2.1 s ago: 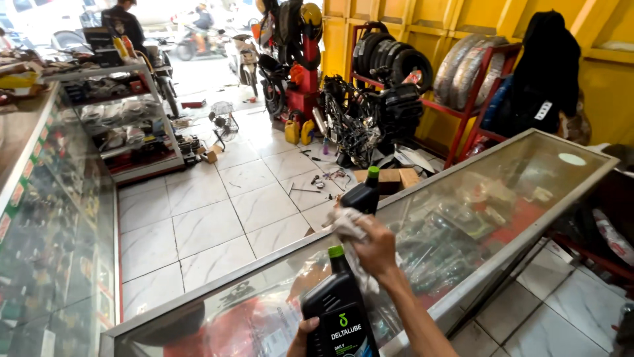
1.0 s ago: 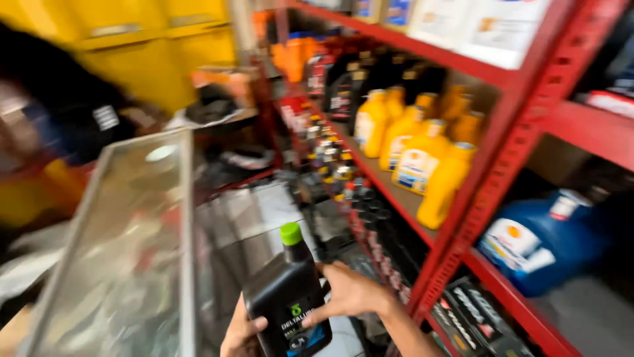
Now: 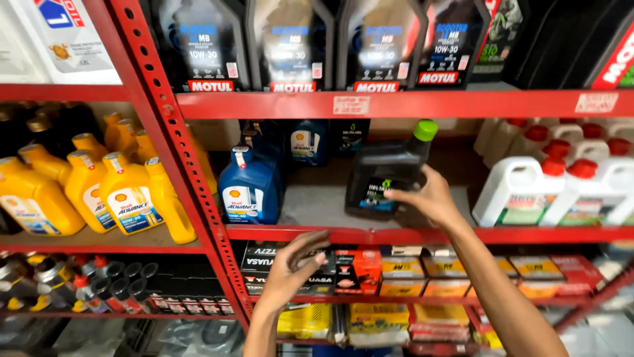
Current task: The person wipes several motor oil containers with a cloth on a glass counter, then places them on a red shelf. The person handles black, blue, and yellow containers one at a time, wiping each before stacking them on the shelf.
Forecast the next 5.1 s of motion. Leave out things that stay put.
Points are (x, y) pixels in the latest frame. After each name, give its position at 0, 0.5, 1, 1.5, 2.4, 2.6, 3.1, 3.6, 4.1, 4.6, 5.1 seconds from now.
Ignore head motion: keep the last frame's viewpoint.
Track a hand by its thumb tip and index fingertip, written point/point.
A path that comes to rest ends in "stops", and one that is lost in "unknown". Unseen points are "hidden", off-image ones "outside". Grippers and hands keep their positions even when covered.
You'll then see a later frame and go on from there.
black oil bottle with green cap: (387, 177) (353, 144) (347, 139) (348, 146) (353, 136) (353, 136) hidden hidden hidden hidden hidden
left hand: (324, 257)/(326, 232) (366, 243)/(365, 227) (349, 160)/(339, 152) (357, 154)/(325, 135) (333, 185)/(333, 174) (335, 210)/(333, 188) outside unknown
right hand: (390, 195)/(399, 169) (356, 149)/(360, 133) (342, 163)/(353, 128) (346, 159)/(354, 131) (328, 164)/(342, 152) (303, 195)/(295, 180) outside outside outside unknown

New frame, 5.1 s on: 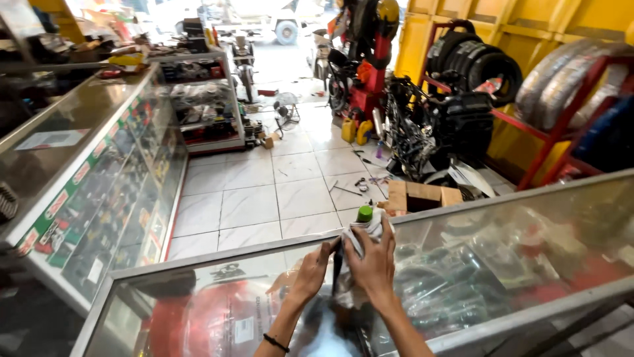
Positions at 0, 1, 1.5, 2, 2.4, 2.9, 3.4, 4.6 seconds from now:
black oil bottle with green cap: (349, 253) (354, 243) (352, 239) (349, 246) (343, 263) (337, 248) (341, 248) (353, 247)
white cloth: (359, 243) (367, 247) (366, 236) (372, 243) (358, 248) (353, 259) (358, 247) (366, 259)
left hand: (326, 243)/(338, 237) (339, 257)/(339, 240) (357, 214)/(351, 198) (345, 229)/(330, 220) (347, 247)/(338, 247) (338, 238)/(331, 247) (348, 235)/(334, 232) (346, 271)/(332, 253)
right hand: (347, 243)/(355, 227) (359, 235)/(372, 218) (344, 255)/(349, 229) (358, 255)/(364, 240) (346, 256)/(349, 242) (341, 269)/(348, 249) (320, 276)/(353, 248) (359, 247)/(371, 224)

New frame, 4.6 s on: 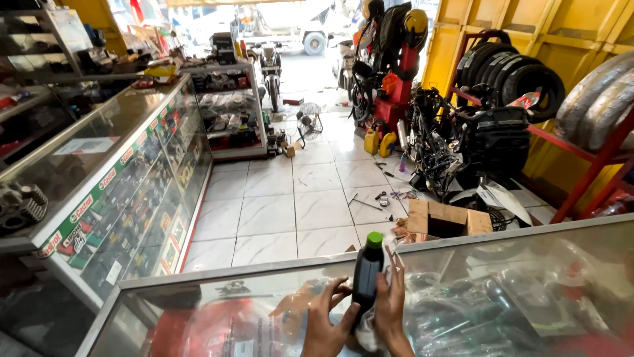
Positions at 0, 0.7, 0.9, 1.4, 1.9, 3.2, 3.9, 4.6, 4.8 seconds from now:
black oil bottle with green cap: (367, 283) (351, 292) (360, 294) (352, 280) (357, 275) (384, 269) outside hidden hidden
white cloth: (381, 293) (383, 284) (394, 275) (373, 284) (368, 296) (436, 299) (420, 277) hidden hidden
left hand: (358, 303)/(344, 280) (351, 282)/(340, 259) (370, 300)/(349, 268) (356, 273)/(344, 256) (365, 271)/(343, 252) (385, 253)/(366, 244) outside unknown
right hand: (373, 275)/(388, 250) (373, 313)/(369, 285) (379, 298)/(391, 273) (350, 310)/(361, 283) (380, 261)/(379, 250) (398, 302)/(420, 260) outside unknown

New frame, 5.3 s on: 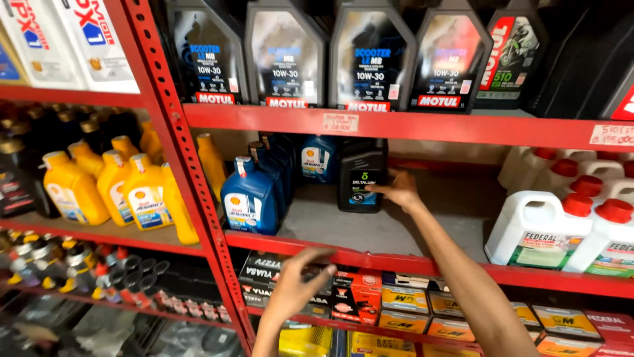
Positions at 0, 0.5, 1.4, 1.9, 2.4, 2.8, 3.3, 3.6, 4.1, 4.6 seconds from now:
black oil bottle with green cap: (362, 178) (360, 176) (353, 176) (346, 178) stops
yellow oil bottle: (178, 208) (178, 208) (178, 208) (178, 208) (178, 208) (178, 208) (178, 208) (178, 199) (195, 196) (185, 237)
left hand: (335, 268)/(334, 249) (339, 274)/(344, 262) (334, 292)/(340, 279) (334, 325)/(337, 310) (248, 349)/(248, 327) (87, 348)/(101, 327) (72, 273)/(88, 260) (112, 231)/(126, 222) (135, 217)/(153, 206) (140, 235)/(165, 208)
right hand: (369, 188)/(378, 176) (367, 186)/(382, 171) (352, 199)/(376, 173) (345, 214)/(358, 205) (289, 305)/(292, 292) (142, 318)/(151, 299) (121, 216)/(147, 171) (153, 211)/(187, 185) (174, 201)/(193, 188) (156, 238)/(192, 221)

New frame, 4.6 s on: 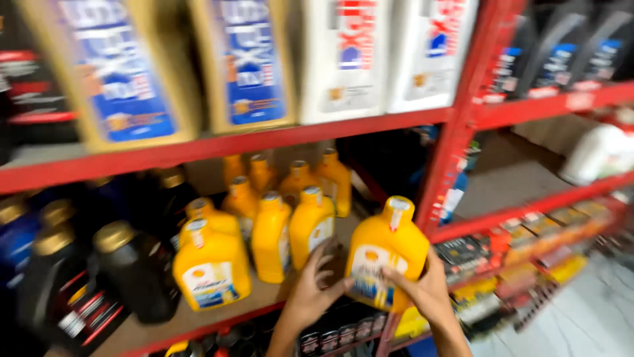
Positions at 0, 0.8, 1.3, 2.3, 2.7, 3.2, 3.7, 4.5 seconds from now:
yellow oil bottle: (386, 258) outside outside outside outside outside stops
left hand: (352, 280)/(336, 242) outside outside outside outside outside outside (379, 232)/(347, 209)
right hand: (384, 270)/(399, 237) outside outside outside outside outside outside (360, 173)/(354, 140)

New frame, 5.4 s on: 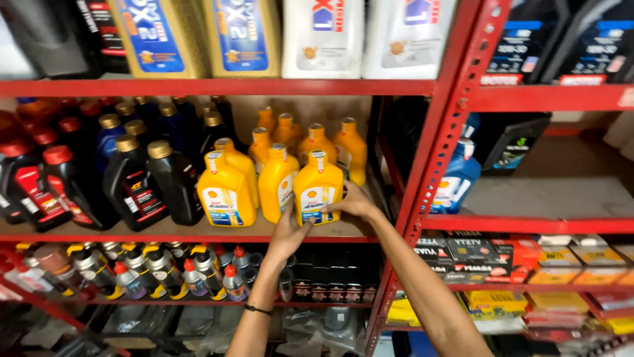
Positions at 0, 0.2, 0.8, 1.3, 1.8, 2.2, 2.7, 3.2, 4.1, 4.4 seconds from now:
yellow oil bottle: (318, 190) (318, 192) (570, 299) outside outside outside outside outside outside outside
left hand: (313, 219)/(292, 194) (319, 217)/(297, 195) (582, 317)/(570, 264) outside outside outside unknown
right hand: (322, 212)/(327, 184) (329, 215)/(336, 189) (597, 333)/(609, 283) outside outside outside unknown

